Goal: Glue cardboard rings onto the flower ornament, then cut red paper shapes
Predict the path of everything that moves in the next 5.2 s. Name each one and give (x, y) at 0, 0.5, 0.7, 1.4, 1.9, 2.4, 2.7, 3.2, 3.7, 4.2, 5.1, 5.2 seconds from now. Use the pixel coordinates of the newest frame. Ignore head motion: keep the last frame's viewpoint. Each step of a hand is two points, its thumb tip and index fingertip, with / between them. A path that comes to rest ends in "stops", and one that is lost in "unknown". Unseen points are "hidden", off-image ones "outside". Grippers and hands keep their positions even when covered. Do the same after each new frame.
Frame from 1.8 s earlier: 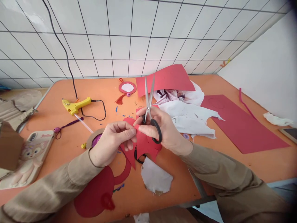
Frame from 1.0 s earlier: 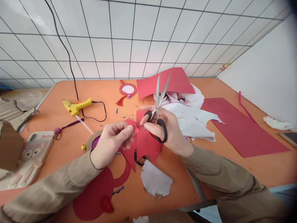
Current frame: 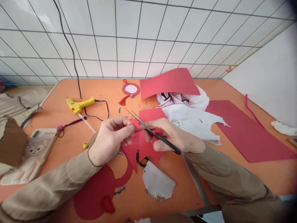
left hand: (138, 126)/(131, 131) (136, 127)/(131, 134) (138, 129)/(131, 134) (139, 128)/(132, 134) (136, 126)/(134, 132) (139, 129)/(134, 134) (140, 130)/(135, 136) stops
right hand: (152, 152)/(139, 137) (149, 155)/(141, 142) (149, 156)/(139, 142) (147, 153)/(137, 140) (148, 152)/(138, 140) (148, 151)/(139, 141) (150, 152)/(139, 144) (151, 151)/(141, 145) (150, 152)/(138, 143) (151, 151)/(139, 143) stops

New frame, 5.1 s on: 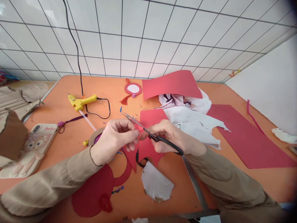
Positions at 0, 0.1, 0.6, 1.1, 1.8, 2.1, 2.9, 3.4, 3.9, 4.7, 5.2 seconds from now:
black-handled scissors: (150, 134) (150, 134) (150, 133) (151, 133) (151, 133) (151, 133) (151, 133) (151, 133) (150, 133) (151, 134) (155, 116)
small red paper cutout: (139, 128) (139, 128) (139, 128) (139, 128) (136, 127) (136, 126) (133, 124) (134, 124) (133, 124) (132, 123) (138, 122)
left hand: (143, 132)/(135, 137) (143, 131)/(135, 137) (143, 131)/(136, 136) (141, 132)/(135, 138) (138, 132)/(132, 136) (137, 131)/(131, 136) (133, 128)/(129, 134) (137, 126)/(132, 133) (135, 125)/(129, 136) (132, 124)/(127, 133) (139, 120)/(134, 130)
right hand: (152, 152)/(141, 143) (152, 153)/(141, 143) (152, 153)/(142, 143) (151, 153)/(144, 143) (151, 153)/(145, 144) (152, 154)/(146, 145) (153, 153)/(147, 144) (152, 152)/(146, 143) (151, 153)/(146, 144) (150, 154)/(148, 144) (140, 136)/(139, 120)

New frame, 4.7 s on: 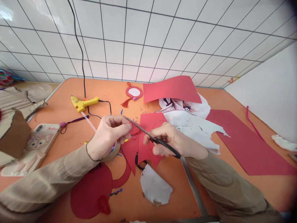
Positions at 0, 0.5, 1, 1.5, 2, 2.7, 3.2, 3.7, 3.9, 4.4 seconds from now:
black-handled scissors: (150, 136) (155, 119) (156, 119) (153, 122) (158, 117) (160, 116) (165, 114) (159, 116) stops
small red paper cutout: (132, 125) (138, 124) (144, 129) (145, 130) (143, 129) (137, 130) (141, 130) stops
left hand: (133, 126)/(127, 135) (139, 123)/(135, 132) (145, 129)/(141, 138) (139, 136)/(152, 134) (141, 132)/(143, 136) (138, 120)/(138, 136) (144, 133)/(138, 140) (138, 126)/(141, 136) (143, 131)/(138, 139) (141, 130)/(137, 140)
right hand: (149, 156)/(148, 147) (139, 138)/(140, 123) (146, 133)/(146, 126) (145, 130)/(142, 126) (145, 130)/(145, 119) (145, 132)/(146, 119) (148, 125)/(150, 115) (145, 130)/(146, 120) (145, 129)/(145, 119) (144, 132)/(144, 120)

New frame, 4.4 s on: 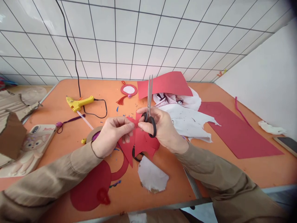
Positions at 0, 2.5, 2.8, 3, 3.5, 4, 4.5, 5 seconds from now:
black-handled scissors: (149, 109) (168, 125) (171, 124) (175, 124) stops
small red paper cutout: (135, 123) (128, 105) (137, 102) (144, 100) (134, 106) (127, 105) (138, 106) (129, 110)
red paper circle: hidden hidden (155, 109) (161, 98) (151, 103) (149, 94) (144, 101) (146, 104)
left hand: (135, 122)/(131, 132) (127, 104)/(125, 108) unknown
right hand: (138, 124)/(137, 114) (168, 126)/(164, 118) (147, 117)/(147, 119) (159, 102)/(157, 103) (151, 105)/(155, 107) (147, 100)/(151, 99) (143, 101)/(145, 105) (147, 102)/(154, 106)

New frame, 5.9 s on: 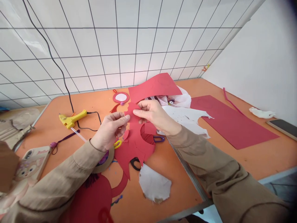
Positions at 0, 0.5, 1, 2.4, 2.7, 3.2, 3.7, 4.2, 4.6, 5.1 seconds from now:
small red paper cutout: (128, 115) (126, 114) (129, 117) (125, 117) (123, 117) (130, 116) (131, 117) (131, 123) (124, 121) (123, 118)
red paper circle: (134, 111) (133, 112) (133, 112) (133, 118) (132, 120) (135, 119) (136, 122) (136, 123) (137, 119) (137, 116)
left hand: (131, 115)/(126, 120) (129, 114)/(120, 124) (135, 118)/(125, 127) (131, 119)/(126, 126) (126, 114)/(124, 125) (132, 119)/(127, 130) (132, 121)/(125, 130) (134, 126)/(130, 131) (125, 112)/(131, 113) (126, 118)/(125, 112)
right hand: (132, 111)/(138, 114) (134, 113)/(139, 117) (133, 111)/(144, 117) (136, 118)/(133, 119) (141, 117)/(132, 124) (136, 115)/(133, 116) (134, 119)/(137, 122) (132, 119)/(136, 123) (136, 119)/(138, 120) (137, 116)/(141, 118)

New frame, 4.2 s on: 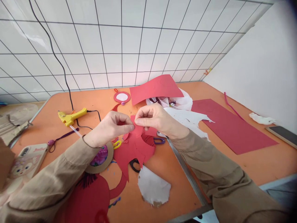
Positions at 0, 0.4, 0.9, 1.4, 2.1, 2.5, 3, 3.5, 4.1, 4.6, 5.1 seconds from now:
small red paper cutout: (132, 123) (125, 121) (125, 118) (129, 118) (129, 117) (132, 118) (131, 118) (131, 116) (131, 115) (131, 115) (130, 119)
red paper circle: (138, 123) (138, 119) (139, 117) (134, 115) (133, 117) (136, 120) (135, 118) (135, 114) (135, 115) (136, 116) (136, 119)
left hand: (136, 127)/(131, 131) (127, 112)/(133, 114) (128, 118)/(127, 112) (132, 118)/(127, 113) (130, 116)/(127, 115) (135, 121)/(130, 126) (137, 124)/(130, 123) (137, 118)/(131, 121) (134, 116)/(131, 122) (138, 118)/(135, 122) (131, 120)/(137, 116)
right hand: (133, 120)/(138, 123) (138, 119)/(140, 121) (139, 116)/(142, 118) (132, 116)/(135, 118) (132, 117)/(133, 120) (134, 122)/(139, 124) (135, 112)/(139, 120) (134, 117)/(140, 122) (137, 117)/(145, 123) (137, 117)/(144, 122) (137, 117)/(135, 122)

